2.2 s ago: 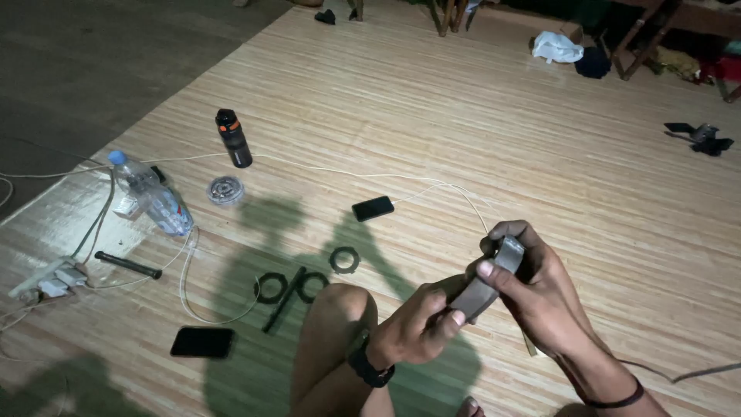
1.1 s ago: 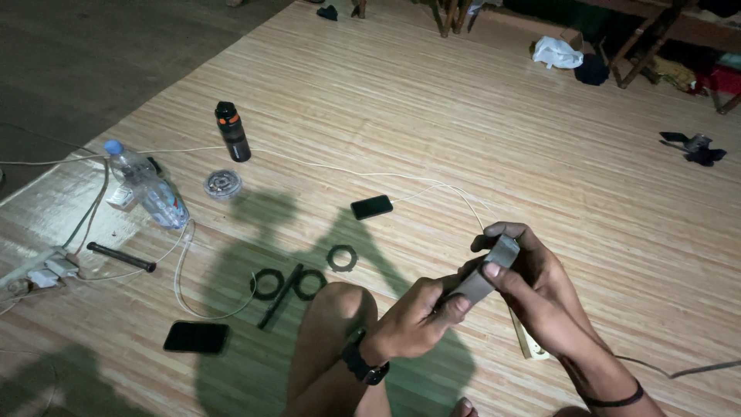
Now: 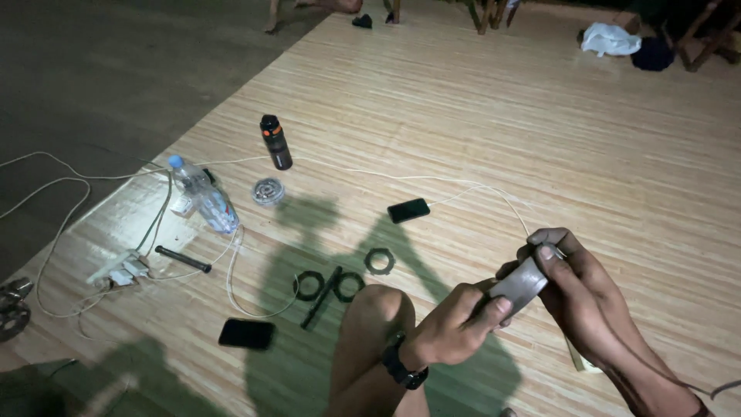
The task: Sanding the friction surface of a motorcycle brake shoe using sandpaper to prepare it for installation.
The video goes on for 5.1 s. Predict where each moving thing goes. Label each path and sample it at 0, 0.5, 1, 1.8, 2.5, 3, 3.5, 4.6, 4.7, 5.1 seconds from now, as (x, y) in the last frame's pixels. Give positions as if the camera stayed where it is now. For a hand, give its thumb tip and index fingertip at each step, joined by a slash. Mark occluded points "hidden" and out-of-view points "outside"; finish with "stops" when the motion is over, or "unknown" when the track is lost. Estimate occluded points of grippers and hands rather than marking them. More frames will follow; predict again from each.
curved metal brake shoe: (523, 281) (520, 283) (520, 287) (516, 284) (513, 289) (518, 289) (516, 282) (445, 248) (446, 251) (449, 257)
strip of grey sandpaper: (518, 287) (509, 298) (508, 302) (511, 291) (512, 296) (510, 301) (503, 303) hidden hidden (506, 261)
left hand: (507, 302)/(503, 321) (496, 317)/(506, 299) (506, 309)/(508, 311) (495, 304)/(482, 322) (493, 324)/(485, 292) (491, 332)/(511, 323) (496, 307)/(527, 298) (434, 243)/(461, 255) (435, 244)/(464, 262) (435, 254)/(477, 238)
right hand: (546, 254)/(527, 247) (526, 277)/(518, 248) (519, 283)/(522, 257) (524, 267)/(515, 266) (539, 262)/(516, 234) (523, 276)/(515, 236) (509, 287)/(523, 218) (678, 370)/(694, 382) (620, 312)/(677, 272) (473, 297)/(489, 241)

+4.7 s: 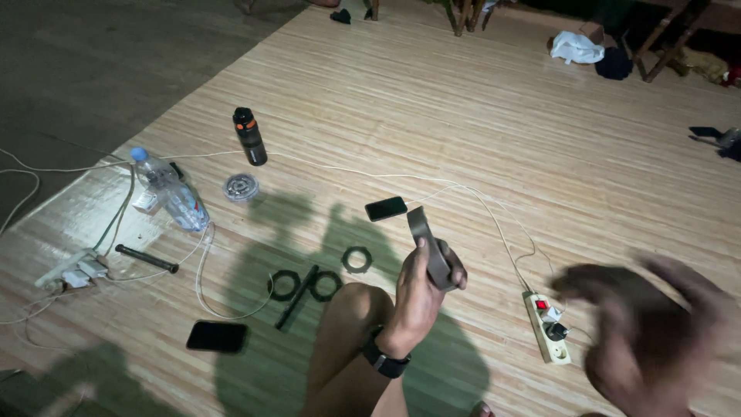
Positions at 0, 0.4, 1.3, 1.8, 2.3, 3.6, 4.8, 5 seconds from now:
curved metal brake shoe: (430, 248) (432, 254) (476, 252) (475, 289) (471, 304) (455, 259) (451, 280) (452, 281)
strip of grey sandpaper: hidden (489, 257) (538, 266) (539, 275) (494, 281) (551, 234) (465, 261) (460, 260)
left hand: (418, 241)/(447, 258) (418, 251)/(460, 234) (412, 246)/(459, 266) (453, 272)/(497, 313) (474, 280)/(474, 319) (445, 263)/(460, 294) (463, 303)/(463, 299) (466, 302)/(463, 303)
right hand: (598, 306)/(653, 266) (455, 294)/(471, 237) (528, 268)/(518, 237) (522, 283)/(506, 263) (484, 313)/(487, 282) (544, 243)/(544, 240) (479, 287)/(460, 258) (477, 290)/(460, 250)

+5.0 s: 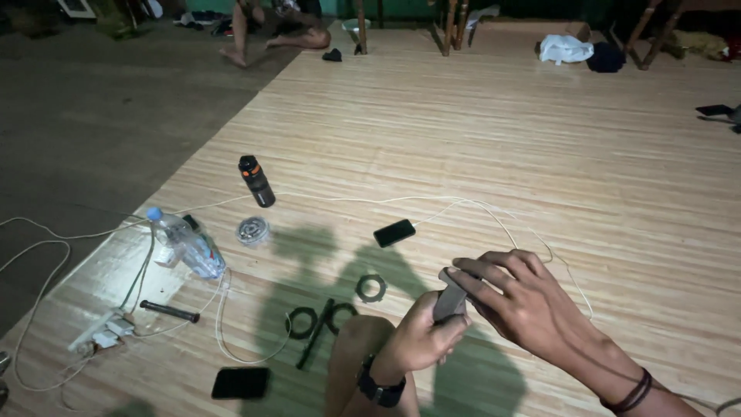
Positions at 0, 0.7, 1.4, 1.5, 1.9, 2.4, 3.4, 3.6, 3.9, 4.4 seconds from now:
curved metal brake shoe: (449, 301) (455, 304) (454, 291) (454, 290) (450, 289) (447, 291) (447, 291) (447, 290) (440, 285) (418, 272)
strip of grey sandpaper: (454, 279) (463, 288) (448, 297) (455, 286) (463, 304) (459, 313) (472, 309) (479, 267) (492, 261) (476, 284)
left hand: (465, 321)/(462, 322) (468, 328)/(467, 329) (467, 325)/(459, 325) (468, 322)/(464, 318) (463, 321)/(483, 312) (459, 312)/(454, 326) (466, 317)/(452, 318) (466, 311)/(452, 324) (463, 304)/(445, 319) (450, 286)/(450, 278)
right hand: (475, 307)/(452, 270) (483, 306)/(461, 277) (481, 314)/(451, 298) (491, 300)/(460, 282) (474, 310)/(457, 310) (464, 322)/(445, 315) (471, 323)/(450, 307) (499, 278)/(476, 269) (494, 270)/(481, 261) (476, 288)/(470, 288)

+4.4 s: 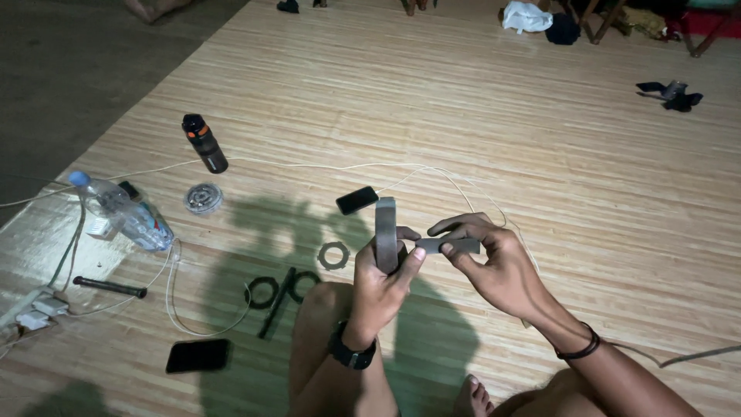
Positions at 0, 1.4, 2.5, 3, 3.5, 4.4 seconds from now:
curved metal brake shoe: (387, 235) (396, 237) (432, 253) (441, 252) stops
strip of grey sandpaper: (447, 246) (478, 229) (442, 246) (451, 263) (457, 264) (444, 237)
left hand: (420, 248)/(420, 240) (421, 249)/(423, 264) (450, 286)/(446, 269) (448, 280)/(446, 270) (452, 286)/(453, 267) (446, 283)/(439, 285)
right hand: (446, 250)/(440, 250) (461, 234)/(476, 240) (441, 254)/(434, 255) (451, 269)/(431, 260) (444, 267)/(428, 281) (440, 240)/(422, 261)

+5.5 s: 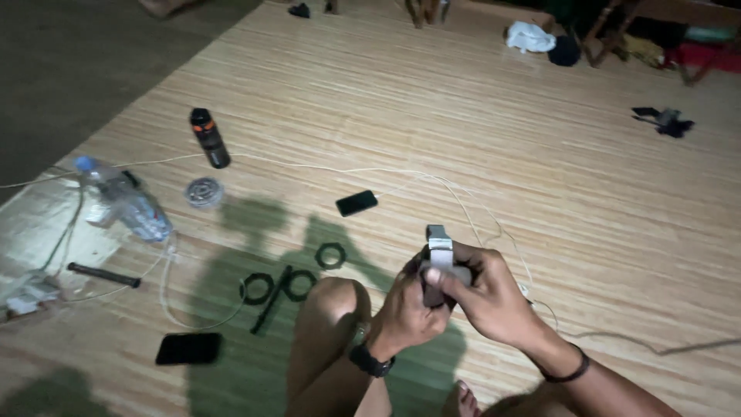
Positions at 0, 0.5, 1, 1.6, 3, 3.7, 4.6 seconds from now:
curved metal brake shoe: (438, 262) (437, 265) (447, 250) (473, 276) (434, 244) (434, 241) (443, 239)
strip of grey sandpaper: (450, 275) (447, 258) (440, 277) (487, 249) (446, 239) (436, 278) (447, 249)
left hand: (446, 293)/(447, 287) (450, 291)/(445, 285) (451, 274)/(450, 260) (468, 309)/(443, 288) (431, 276)/(428, 288) (437, 286)/(428, 289) (443, 278)/(438, 291)
right hand: (431, 278)/(423, 275) (443, 267)/(416, 262) (436, 277)/(425, 267) (494, 261)/(501, 300) (437, 240)/(416, 252) (422, 290)/(422, 247) (434, 259)/(439, 265)

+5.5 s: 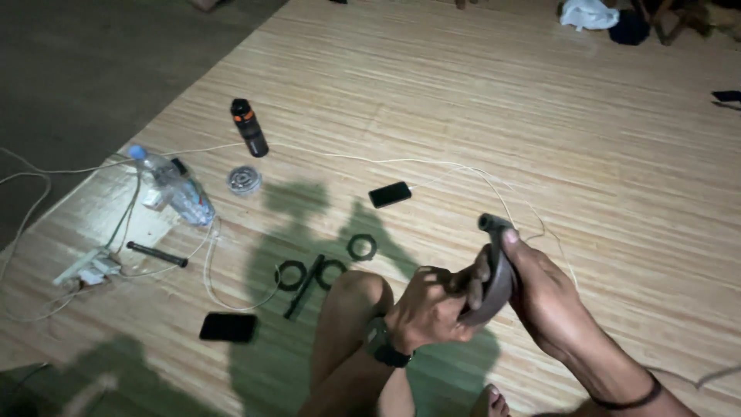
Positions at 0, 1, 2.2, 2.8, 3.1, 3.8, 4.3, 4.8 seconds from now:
curved metal brake shoe: (498, 278) (510, 275) (487, 249) (479, 254) (501, 267) (487, 253) (468, 238) (500, 299)
strip of grey sandpaper: (506, 236) (512, 230) (495, 224) (485, 234) (507, 229) (472, 267) (458, 250) (496, 247)
left hand: (483, 305)/(479, 299) (483, 320)/(471, 305) (484, 295)/(464, 309) (471, 287)/(462, 298) (494, 318)/(474, 297) (476, 297)/(481, 280) (471, 283)/(469, 283) (484, 334)/(474, 315)
right hand: (511, 231)/(479, 275) (522, 222)/(484, 237) (492, 228)/(469, 267) (482, 252)/(455, 277) (516, 229)/(484, 285) (477, 281)/(455, 255) (461, 266)/(444, 242) (507, 263)/(478, 303)

